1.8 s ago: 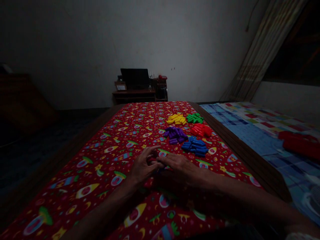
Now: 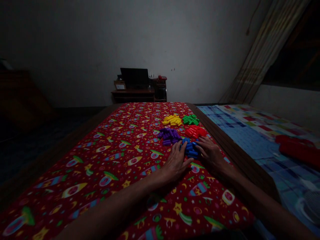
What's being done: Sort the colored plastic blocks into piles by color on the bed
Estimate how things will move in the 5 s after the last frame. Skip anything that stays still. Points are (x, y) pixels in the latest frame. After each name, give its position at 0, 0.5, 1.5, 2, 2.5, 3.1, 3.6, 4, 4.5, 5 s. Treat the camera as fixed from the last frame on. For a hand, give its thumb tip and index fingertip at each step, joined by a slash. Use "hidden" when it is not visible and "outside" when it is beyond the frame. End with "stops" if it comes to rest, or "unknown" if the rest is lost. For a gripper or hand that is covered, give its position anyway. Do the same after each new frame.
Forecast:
pile of red blocks: (195, 132) (195, 132) (195, 132) (195, 132) (195, 132) (195, 132) (195, 132) (195, 132) (195, 132) (169, 138)
pile of purple blocks: (169, 136) (169, 136) (169, 136) (169, 136) (169, 136) (169, 136) (169, 136) (169, 136) (169, 136) (155, 142)
left hand: (192, 160)/(189, 142) (200, 162)/(195, 142) (195, 155)/(192, 137) (100, 135)/(102, 132) unknown
right hand: (198, 147)/(194, 144) (200, 144)/(196, 140) (205, 136)/(200, 133) (220, 124)/(217, 127) (214, 125)/(211, 130) (212, 124)/(210, 131) (212, 125)/(210, 131) (212, 124)/(209, 131) (203, 125)/(199, 128) (172, 120)/(165, 124)

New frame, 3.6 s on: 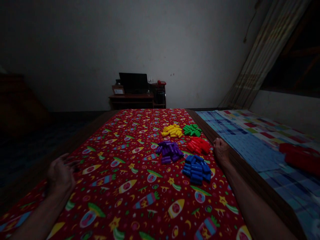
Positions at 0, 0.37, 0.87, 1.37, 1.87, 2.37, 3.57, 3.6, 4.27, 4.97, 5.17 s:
pile of blue blocks: (197, 169) (197, 169) (197, 169) (189, 175) (189, 171) (170, 150) hidden hidden hidden hidden hidden
pile of red blocks: (198, 146) (198, 146) (197, 145) (169, 153) (169, 159) (152, 153) hidden hidden hidden hidden hidden
pile of purple blocks: (170, 151) (170, 151) (170, 151) (153, 158) (146, 161) (135, 166) hidden hidden hidden hidden hidden
pile of green blocks: (192, 131) (192, 131) (192, 131) (192, 131) (190, 130) (161, 135) hidden hidden hidden hidden hidden
pile of yellow blocks: (172, 131) (172, 131) (172, 131) (172, 131) (172, 131) (152, 134) hidden hidden hidden hidden hidden
heap of mixed colored blocks: hidden hidden hidden hidden hidden hidden (142, 148) (142, 149) (130, 157) (115, 160) (121, 158)
right hand: (217, 138)/(214, 144) (217, 137)/(213, 143) (207, 138)/(202, 140) (173, 134)/(165, 137) (193, 119)/(189, 123) (156, 128)/(151, 133) (154, 121)/(154, 124) (154, 120)/(154, 125) (148, 152)/(144, 140) (115, 136)/(114, 131) (129, 124)/(131, 126)

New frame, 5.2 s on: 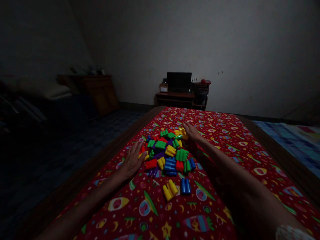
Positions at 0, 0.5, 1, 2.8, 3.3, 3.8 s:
heap of mixed colored blocks: (166, 154) (167, 157) (168, 157) (157, 150) stops
left hand: (146, 152)/(144, 142) (159, 127)/(163, 128) (155, 177)/(155, 149) (146, 128)/(147, 124) (155, 119)/(158, 121) (148, 123)/(152, 124)
right hand: (180, 123)/(179, 125) (169, 130)/(163, 130) (188, 176)/(186, 154) (174, 129)/(175, 127) (180, 130)/(176, 133) (201, 146)/(198, 142)

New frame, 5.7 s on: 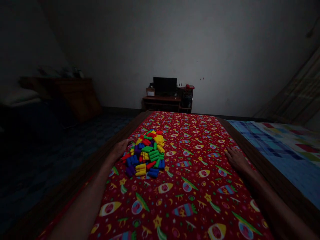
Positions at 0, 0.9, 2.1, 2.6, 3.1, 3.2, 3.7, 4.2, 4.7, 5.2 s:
heap of mixed colored blocks: (146, 154) (146, 154) (150, 154) (166, 158) (167, 160) (167, 159) (174, 160) (178, 159) (184, 160) (188, 162)
left hand: (128, 140)/(133, 141) (129, 141)/(134, 141) (141, 144)/(142, 140) (173, 144)/(174, 138) (148, 124)/(150, 128) (151, 124)/(153, 128) (184, 128)/(189, 136) (156, 143)/(159, 139) (167, 163)/(167, 151) (179, 142)/(178, 132)

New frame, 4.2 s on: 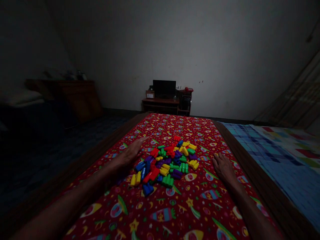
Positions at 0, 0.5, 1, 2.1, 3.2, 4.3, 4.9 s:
heap of mixed colored blocks: (166, 163) (172, 164) (175, 165) (172, 154) (172, 157) (170, 164) (171, 166)
left hand: (144, 145)/(149, 142) (154, 166)/(156, 154) (167, 145)/(167, 136) (192, 176)/(195, 168) (168, 132)/(170, 132) (155, 155)/(160, 148) (142, 150)/(145, 144)
right hand: (214, 159)/(214, 155) (214, 159)/(213, 155) (214, 159)/(213, 155) (214, 159)/(213, 154) (187, 132)/(183, 135) (186, 158)/(184, 150) (199, 154)/(195, 152)

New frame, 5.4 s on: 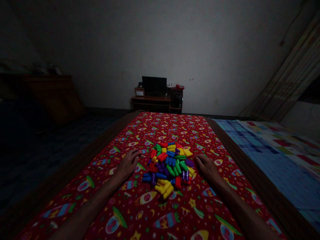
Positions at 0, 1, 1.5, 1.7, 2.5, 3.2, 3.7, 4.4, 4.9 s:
heap of mixed colored blocks: (169, 167) (169, 163) (163, 164) stops
purple block: (190, 163) (190, 163) (190, 163) (191, 160) (193, 159) (202, 150) (208, 145) (215, 140) (215, 140)
purple block: hidden hidden hidden hidden hidden (178, 151) (178, 151) (180, 146) (212, 142)
left hand: (138, 156)/(142, 153) (154, 167)/(154, 153) (133, 153)/(136, 148) (132, 153)/(135, 148) (134, 154)/(135, 148) (135, 155)/(135, 150) (136, 156)/(136, 151) (136, 157)/(138, 152) (136, 157)/(138, 154)
right hand: (196, 158)/(194, 162) (195, 159)/(194, 163) (192, 164)/(188, 160) (195, 160)/(190, 161) (196, 157)/(196, 157) (202, 154)/(202, 147) (206, 140)/(204, 140) (182, 148)/(179, 146) (212, 141)/(212, 138)

